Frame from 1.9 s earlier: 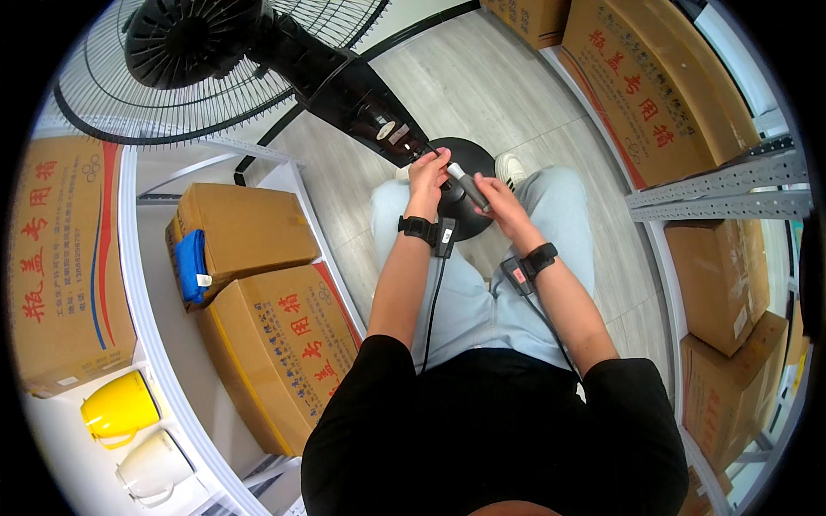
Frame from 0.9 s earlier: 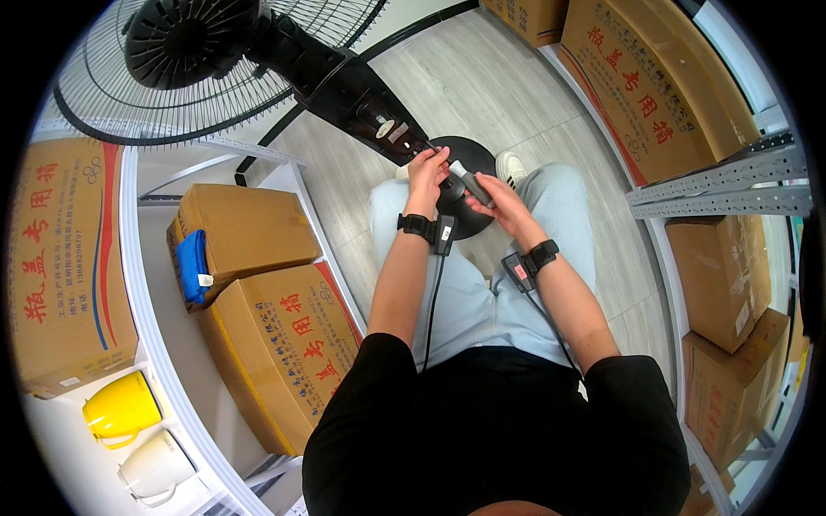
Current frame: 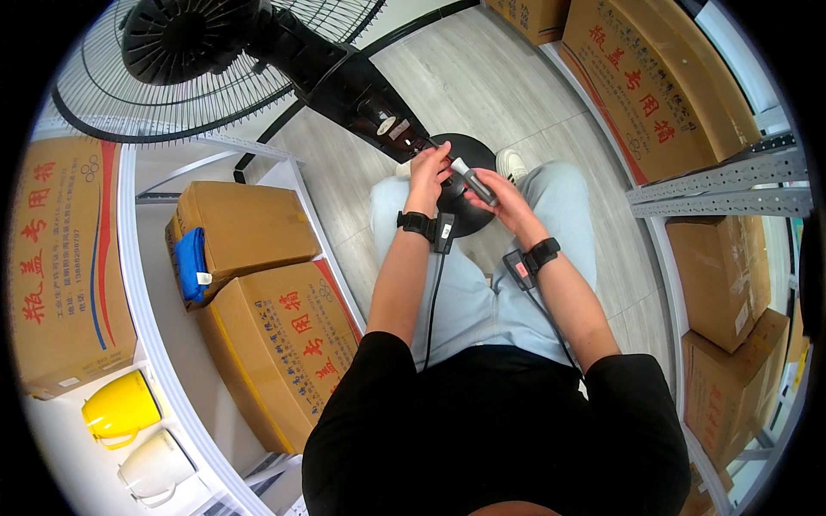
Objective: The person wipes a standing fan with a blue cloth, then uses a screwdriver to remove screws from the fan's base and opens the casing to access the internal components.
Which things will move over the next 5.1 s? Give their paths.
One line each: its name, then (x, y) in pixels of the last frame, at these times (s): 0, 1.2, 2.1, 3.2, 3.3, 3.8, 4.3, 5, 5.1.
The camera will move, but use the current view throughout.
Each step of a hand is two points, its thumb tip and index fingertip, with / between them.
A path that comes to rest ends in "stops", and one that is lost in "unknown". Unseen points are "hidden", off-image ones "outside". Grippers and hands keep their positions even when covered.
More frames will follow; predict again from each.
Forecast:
screwdriver with gray and white handle: (466, 173) (465, 173) (476, 190) (448, 195) (445, 193) (448, 186) (441, 190) stops
left hand: (444, 145)/(443, 146) (440, 147)/(439, 145) (418, 156)/(425, 155) (409, 160)/(414, 159) (410, 160)/(415, 159) (420, 157)/(423, 158) (425, 157)/(420, 161) (421, 160)/(421, 162) (419, 161)/(420, 164)
right hand: (482, 173)/(472, 171) (480, 174)/(471, 171) (489, 193)/(482, 188) (458, 200)/(455, 194) (455, 201)/(452, 194) (447, 205)/(453, 186) (452, 196)/(452, 203) (456, 193)/(453, 196) (456, 191)/(451, 195)

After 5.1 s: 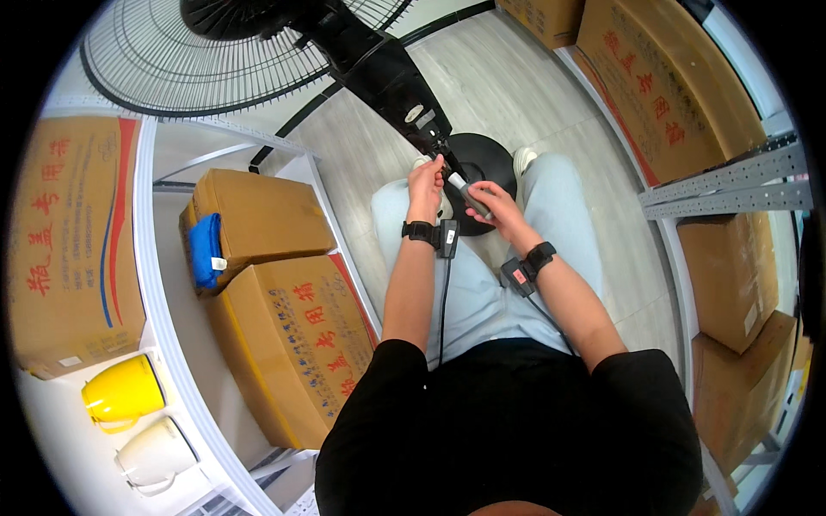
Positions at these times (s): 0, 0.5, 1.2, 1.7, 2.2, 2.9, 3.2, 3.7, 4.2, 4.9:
screwdriver with gray and white handle: (461, 186) (461, 185) (463, 184) (463, 185) (464, 187) (465, 187) (463, 188) (474, 191) (495, 179) (491, 152)
left hand: (439, 156)/(440, 159) (437, 156)/(437, 158) (438, 154)/(437, 156) (439, 155)/(439, 156) (438, 156)/(439, 157) (437, 154)/(438, 155) (437, 156)/(436, 159) (428, 157)/(433, 155) (436, 151)/(444, 151) (452, 122)/(464, 117)
right hand: (475, 185)/(471, 189) (480, 177)/(466, 192) (478, 176)/(465, 192) (476, 177)/(463, 189) (475, 179)/(464, 190) (474, 184)/(465, 192) (472, 185)/(463, 190) (481, 194)/(476, 191) (501, 188)/(498, 179) (495, 163)/(495, 151)

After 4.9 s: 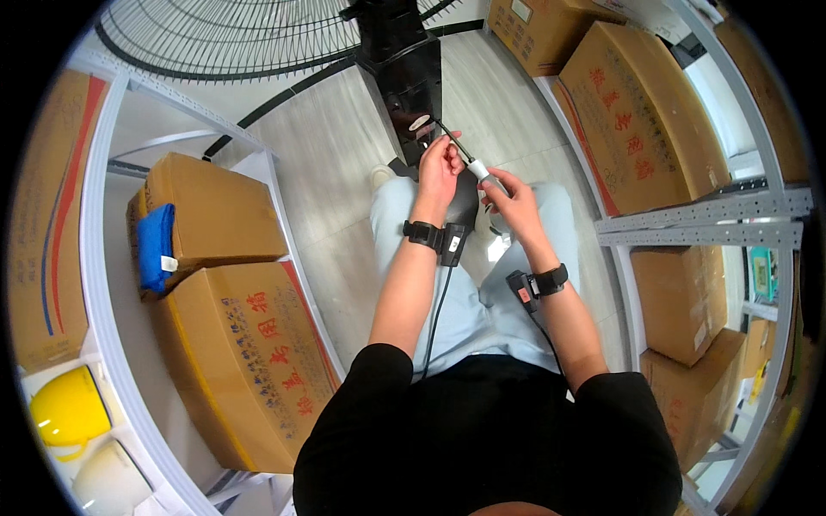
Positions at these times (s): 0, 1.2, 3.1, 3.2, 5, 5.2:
left hand: (445, 137)/(456, 134) (459, 135)/(470, 144) (464, 137)/(475, 145) (464, 138)/(474, 145) (465, 141)/(479, 144) (463, 141)/(479, 141)
right hand: (485, 184)/(484, 172) (500, 170)/(485, 179) (496, 189)/(506, 176) (495, 187)/(505, 176) (510, 174)/(499, 172) (506, 175)/(496, 171)

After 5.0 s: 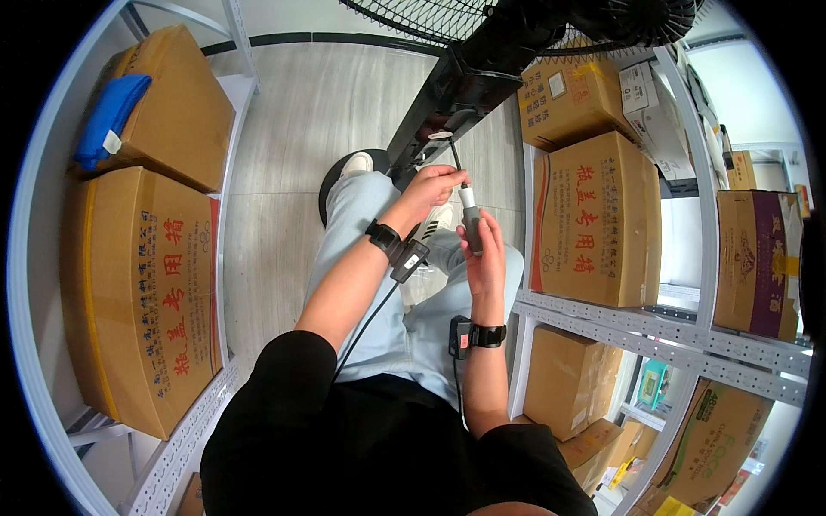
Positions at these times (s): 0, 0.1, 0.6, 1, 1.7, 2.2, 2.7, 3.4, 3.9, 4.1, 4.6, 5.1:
screwdriver with gray and white handle: (469, 204) (469, 203) (473, 219) (469, 231) (454, 212) (439, 206) (436, 206) (437, 205) stops
left hand: (463, 172)/(471, 180) (461, 171)/(474, 178) (439, 154)/(461, 163) (431, 157)/(443, 170) (418, 152)/(432, 157) (420, 151)/(434, 159) (420, 150)/(434, 161) (427, 155)/(438, 165) (434, 162)/(435, 173) stops
right hand: (486, 220)/(474, 213) (483, 219)/(473, 211) (486, 239)/(481, 227) (480, 249)/(479, 238) (465, 231)/(464, 220) (457, 221)/(434, 220) (452, 222)/(432, 216) (428, 221)/(449, 204) (445, 224)/(445, 220) (463, 224)/(440, 221) stops

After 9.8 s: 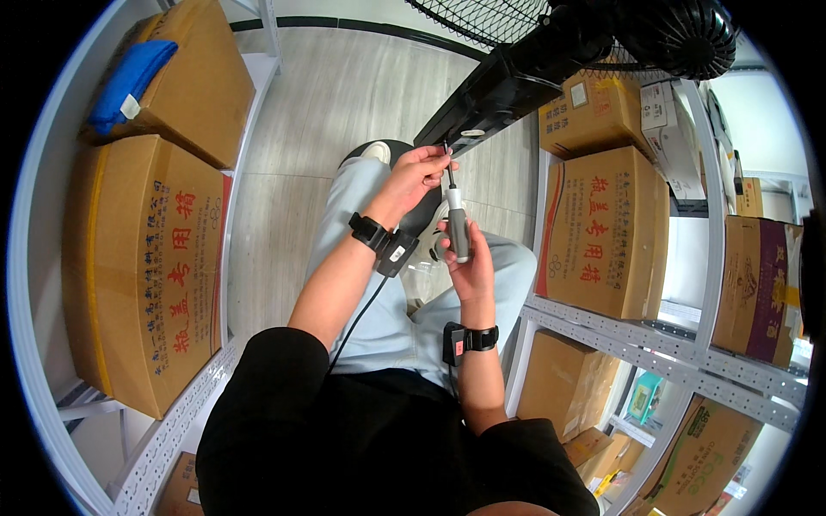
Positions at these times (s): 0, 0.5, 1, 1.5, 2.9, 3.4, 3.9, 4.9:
screwdriver with gray and white handle: (456, 206) (454, 206) (458, 214) (470, 229) (494, 186) (494, 189) (488, 186) (473, 182)
left hand: (447, 155)/(449, 155) (445, 157)/(453, 154) (435, 154)/(452, 150) (434, 150)/(446, 155) (449, 158)/(458, 160) (481, 142)/(499, 160) (492, 135)/(489, 158) (483, 136)/(467, 152)
right hand: (474, 224)/(457, 211) (473, 222)/(454, 211) (471, 235)/(462, 218) (479, 249)/(476, 233) (514, 200)/(493, 192) (489, 212)/(507, 193) (495, 208)/(489, 195) (484, 207)/(477, 204)

